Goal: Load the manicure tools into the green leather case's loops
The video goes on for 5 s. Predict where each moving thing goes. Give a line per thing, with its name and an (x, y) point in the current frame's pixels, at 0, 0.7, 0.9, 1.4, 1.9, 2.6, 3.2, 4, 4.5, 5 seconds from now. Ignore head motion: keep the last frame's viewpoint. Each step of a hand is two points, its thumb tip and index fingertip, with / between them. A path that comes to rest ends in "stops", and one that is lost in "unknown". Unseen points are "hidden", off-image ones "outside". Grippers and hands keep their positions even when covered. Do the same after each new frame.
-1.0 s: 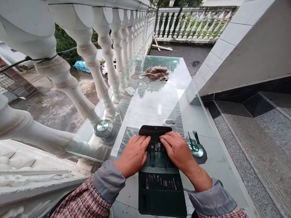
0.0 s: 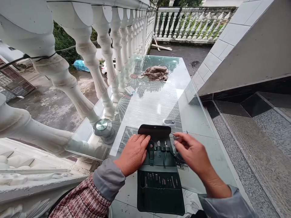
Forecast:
green nail clipper: (183, 137) (163, 142) (163, 144) (163, 150) stops
right hand: (177, 140)/(174, 134) (165, 135)/(162, 135) (165, 136)/(161, 138) (163, 137)/(163, 145) (162, 139)/(158, 143) (187, 134)/(186, 134) (196, 143)/(194, 146) (197, 142)/(195, 146) (193, 138)/(193, 142) (195, 140)/(195, 144)

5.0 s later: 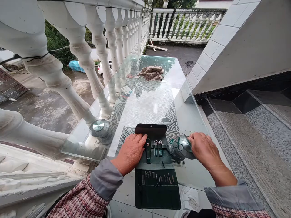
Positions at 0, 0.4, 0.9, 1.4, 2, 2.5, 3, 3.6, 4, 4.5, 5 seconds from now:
small green-handled scissors: (186, 138) (184, 139) (177, 152) (159, 158) (160, 154) (159, 160) (157, 166) (154, 163) (153, 159) stops
left hand: (143, 147)/(148, 136) (143, 148)/(147, 136) (143, 147)/(148, 136) (154, 153)/(155, 145) (151, 149)/(149, 148) (152, 152)/(150, 149) (148, 149)/(152, 145) stops
right hand: (190, 138)/(190, 141) (187, 138)/(188, 143) (174, 142)/(173, 149) (156, 150)/(156, 153) (168, 157)/(163, 156) (165, 172)/(162, 167) (162, 180)/(157, 177) (157, 174)/(153, 174) (158, 168)/(155, 170) (158, 165)/(155, 167) (175, 150)/(173, 146)

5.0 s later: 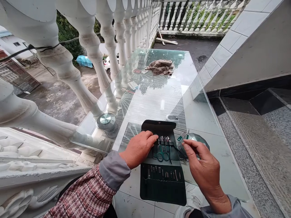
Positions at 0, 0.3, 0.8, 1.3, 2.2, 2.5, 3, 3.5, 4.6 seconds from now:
small green-handled scissors: (187, 137) (187, 137) (187, 137) (188, 140) (212, 145) (224, 146) (196, 146) (162, 155) (148, 156)
left hand: (152, 143)/(157, 139) (152, 141)/(156, 137) (151, 140)/(155, 136) (146, 137)/(153, 133) (145, 137)/(151, 133) (145, 137)/(151, 133) (150, 138)/(155, 132) (155, 147)/(158, 145) (143, 133)/(151, 131)
right hand: (184, 146)/(182, 142) (176, 150)/(172, 143) (205, 138)/(204, 134) (187, 142)/(184, 140) (211, 143)/(211, 138) (223, 145)/(222, 143) (196, 144)/(193, 137) (162, 150)/(160, 150) (156, 166)/(153, 167)

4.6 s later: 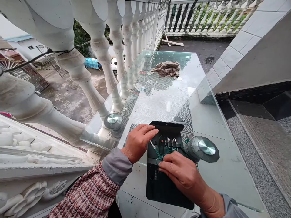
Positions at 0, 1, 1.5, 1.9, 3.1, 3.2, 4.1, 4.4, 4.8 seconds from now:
small green-handled scissors: (158, 154) (157, 156) (156, 155) (155, 151) (154, 150) (154, 150) stops
left hand: (151, 133)/(158, 132) (147, 137)/(153, 136) stops
right hand: (164, 166)/(161, 167) (157, 167)/(158, 174) (156, 164)/(154, 167) (159, 161)/(152, 160) (159, 157)/(158, 156) (159, 158)/(157, 158) (196, 138)/(192, 135) (189, 141)/(188, 141) (193, 142)/(192, 144)

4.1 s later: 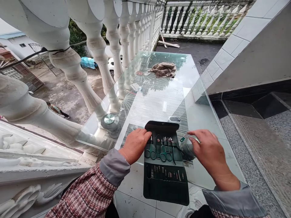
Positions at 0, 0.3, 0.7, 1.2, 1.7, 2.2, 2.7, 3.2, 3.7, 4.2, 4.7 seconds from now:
small flat green and steel manicure tool: (182, 139) (182, 139) (184, 140) (184, 141) (181, 137) (158, 141) (154, 141) (158, 142) (155, 148) (150, 150) (148, 149)
left hand: (145, 138)/(150, 136) (144, 139)/(150, 136) (145, 138)/(150, 137) (145, 139)/(150, 137) (145, 138)/(150, 137) (155, 140)/(155, 141) (152, 136)/(149, 143) (156, 138)/(154, 145) (157, 138)/(153, 147) (149, 134)/(146, 141) (144, 140)/(145, 140)
right hand: (191, 137)/(187, 134) (185, 140)/(184, 140) (188, 141)/(187, 143) (191, 142)/(189, 145) (182, 140)/(179, 134) (159, 145)/(158, 135) (159, 146)/(158, 144) (163, 147)/(159, 144) (166, 161)/(157, 156) (156, 162)/(151, 160) (153, 160)/(150, 158)

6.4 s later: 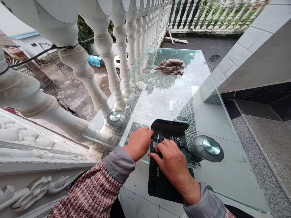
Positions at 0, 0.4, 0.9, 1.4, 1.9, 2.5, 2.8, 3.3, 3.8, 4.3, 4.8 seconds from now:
left hand: (150, 140)/(152, 137) (151, 146)/(152, 138) (152, 149)/(152, 138) (152, 151)/(152, 138) (152, 150)/(153, 137) (153, 149)/(154, 139) (151, 145)/(155, 135) (156, 137)/(156, 138) (158, 136)/(157, 139) (161, 142)/(159, 144) (156, 147)/(154, 147)
right hand: (151, 151)/(159, 155) (155, 152)/(159, 156) (155, 148)/(159, 153) (158, 143)/(158, 147) (162, 151)/(154, 149) (184, 145)/(177, 138) (195, 143)/(189, 135) (202, 144)/(196, 136) (201, 148)/(195, 148) (195, 155)/(197, 162) (205, 154)/(203, 148)

